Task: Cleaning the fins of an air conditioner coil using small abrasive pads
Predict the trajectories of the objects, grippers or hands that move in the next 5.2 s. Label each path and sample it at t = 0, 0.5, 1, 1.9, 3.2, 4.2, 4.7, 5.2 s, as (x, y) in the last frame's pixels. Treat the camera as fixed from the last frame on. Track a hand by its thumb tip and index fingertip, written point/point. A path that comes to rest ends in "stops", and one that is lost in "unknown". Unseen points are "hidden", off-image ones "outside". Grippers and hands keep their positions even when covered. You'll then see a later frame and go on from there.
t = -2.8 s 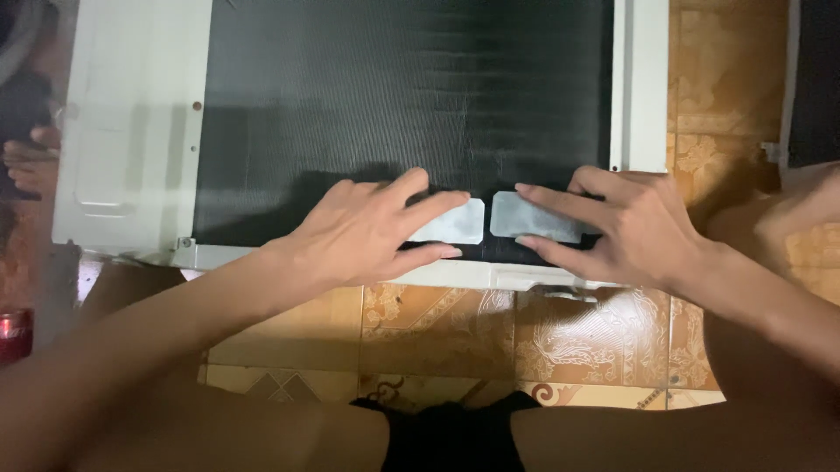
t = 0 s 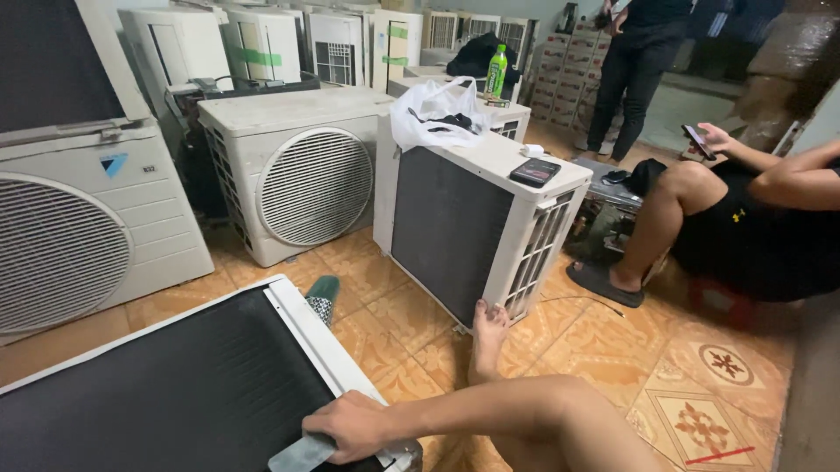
plain grey flat pad: (310, 451) (311, 447) (293, 471) (297, 461) outside (280, 445) (272, 448) (274, 449)
right hand: (331, 451)/(313, 436) (334, 442)/(303, 427) (323, 461)/(288, 445) outside/(278, 445) outside/(279, 465) (274, 466)/(266, 438) stops

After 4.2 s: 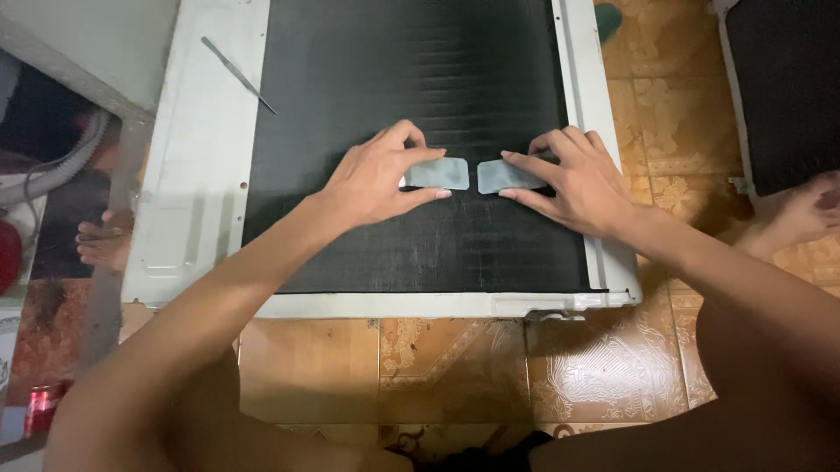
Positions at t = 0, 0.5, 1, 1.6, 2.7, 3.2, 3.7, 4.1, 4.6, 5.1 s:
grey flat pad with white and blue label: (425, 173) (435, 174) (439, 173) (375, 169) (395, 122) (371, 158) (407, 120) (428, 140) (422, 149) (417, 114)
plain grey flat pad: (520, 174) (514, 173) (515, 174) (566, 130) (640, 136) (611, 152) (549, 128) (532, 143) (568, 130) (548, 106)
left hand: (438, 195)/(439, 156) (442, 194)/(446, 159) (445, 193)/(447, 158) (409, 162)/(354, 97) (396, 143)/(433, 129) (425, 162)/(422, 167) (440, 137)/(444, 112) (457, 153)/(457, 143) (457, 147)/(445, 128) (474, 127)/(439, 101)
right hand: (507, 191)/(509, 160) (503, 190)/(507, 158) (506, 190)/(507, 157) (545, 171)/(564, 87) (613, 136)/(616, 149) (575, 168)/(570, 140) (520, 131)/(520, 117) (503, 151)/(502, 131) (532, 131)/(550, 129) (510, 115)/(521, 128)

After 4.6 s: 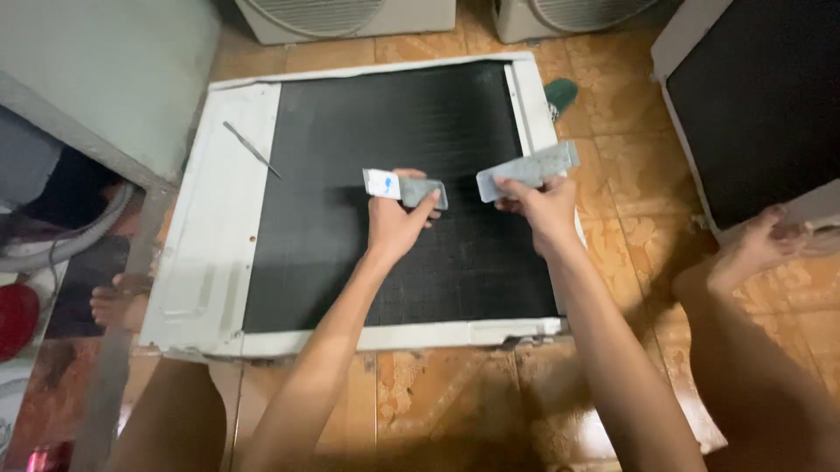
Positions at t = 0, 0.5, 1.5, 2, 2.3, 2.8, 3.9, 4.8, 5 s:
grey flat pad with white and blue label: (406, 190) (400, 162) (401, 176) stops
plain grey flat pad: (528, 170) (508, 151) (488, 171) (482, 173) (482, 171) (481, 171) (472, 178) (465, 180) (464, 176)
left hand: (435, 187)/(425, 172) (447, 170)/(419, 152) (419, 191)/(418, 175) (419, 193)/(417, 180) (419, 193)/(417, 179) (420, 191)/(416, 178) (417, 182)/(414, 180) stops
right hand: (498, 172)/(514, 170) (477, 160)/(488, 170) (454, 181)/(460, 170) (463, 185)/(466, 171) (460, 183)/(459, 170) (451, 179)/(456, 166) (456, 171)/(450, 169) (451, 172)/(445, 176) (444, 172)/(451, 201)

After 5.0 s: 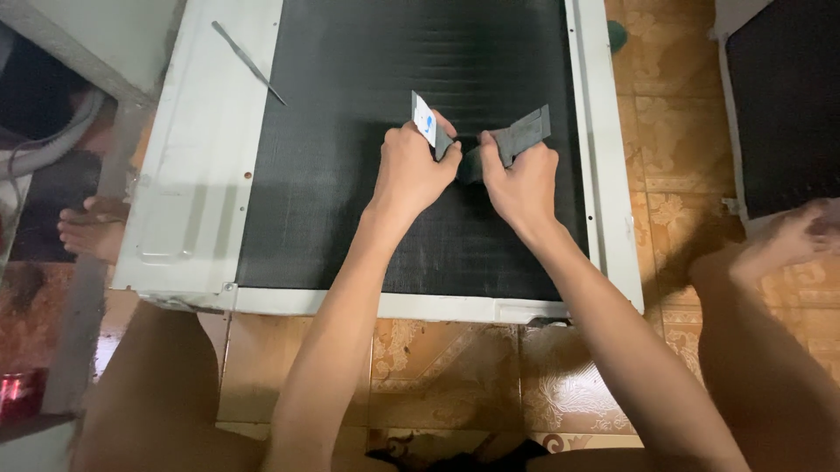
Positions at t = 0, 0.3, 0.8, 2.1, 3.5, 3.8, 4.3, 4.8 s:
plain grey flat pad: (509, 142) (509, 144) (544, 132) (512, 152) (514, 155) (511, 157) stops
right hand: (486, 134)/(488, 169) (481, 132)/(493, 188) (524, 120)/(508, 130) (478, 164)/(481, 147) stops

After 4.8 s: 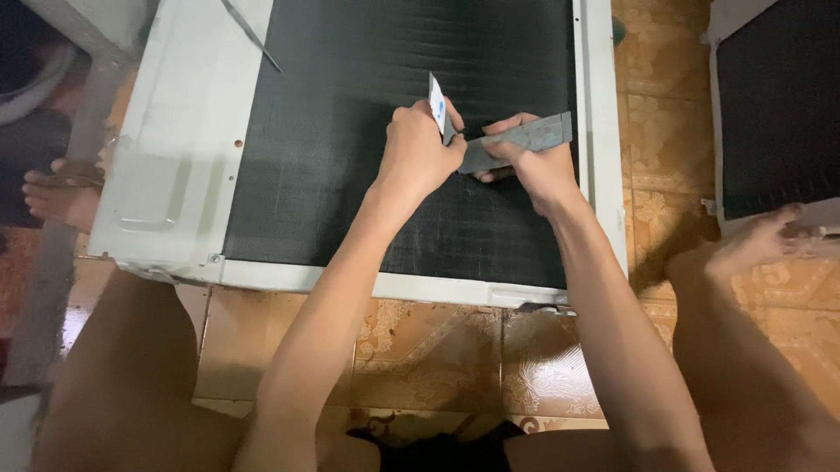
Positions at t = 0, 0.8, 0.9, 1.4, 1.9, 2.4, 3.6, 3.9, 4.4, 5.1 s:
grey flat pad with white and blue label: (442, 115) (447, 119) (445, 118) (448, 123) (447, 119) (449, 120) (459, 123) (460, 122) (443, 109) (437, 113)
plain grey flat pad: (516, 143) (527, 138) (522, 140) (522, 143) (521, 141) (519, 144) (526, 145) (566, 122) (566, 113) (533, 129)
left hand: (454, 136)/(454, 130) (457, 140)/(458, 131) (458, 138)/(457, 131) (458, 140)/(458, 133) (460, 139)/(459, 130) (463, 139)/(464, 130) (463, 143)/(462, 131) (460, 143)/(461, 133) (457, 127)/(457, 116) (455, 123)/(449, 113)
right hand: (486, 141)/(487, 132) (495, 138)/(500, 127) (492, 144)/(493, 130) (494, 144)/(493, 135) (494, 141)/(494, 132) (480, 142)/(483, 134) (499, 145)/(499, 137) (545, 112)/(546, 109) (543, 114)/(550, 89) (507, 126)/(505, 113)

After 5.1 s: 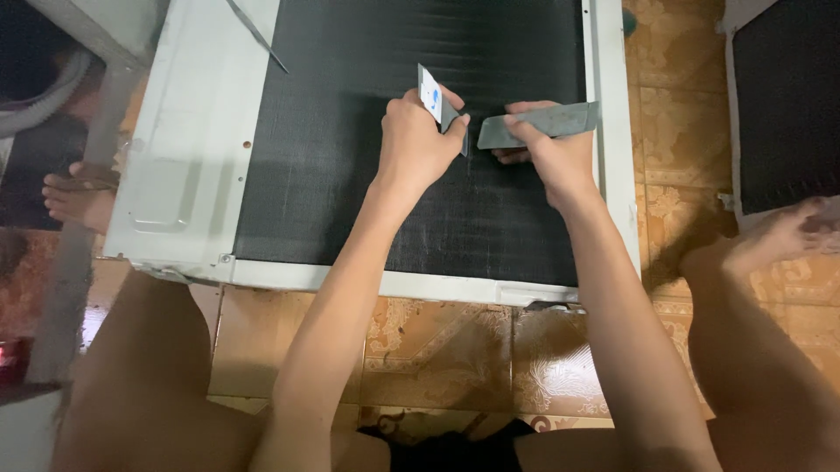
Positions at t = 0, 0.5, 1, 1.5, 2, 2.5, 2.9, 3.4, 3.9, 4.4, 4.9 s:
plain grey flat pad: (538, 126) (534, 126) (535, 125) (534, 125) (534, 124) (527, 130) (526, 129) (560, 113) (556, 113) (544, 117) (530, 139)
left hand: (459, 121)/(454, 111) (460, 123)/(455, 112) (460, 123)/(455, 111) (458, 126)/(455, 115) (457, 129)/(456, 117) (464, 126)/(459, 110) (464, 127)/(463, 111) (463, 131)/(463, 115) (462, 133)/(462, 126) (462, 140)/(463, 134) (462, 141)/(462, 134)
right hand: (512, 123)/(510, 110) (507, 127)/(508, 116) (507, 126)/(509, 114) (509, 127)/(509, 116) (507, 126)/(509, 114) (494, 128)/(501, 119) (491, 129)/(497, 119) (534, 104)/(533, 100) (538, 96)/(535, 98) (524, 121)/(520, 107) (509, 138)/(508, 133)

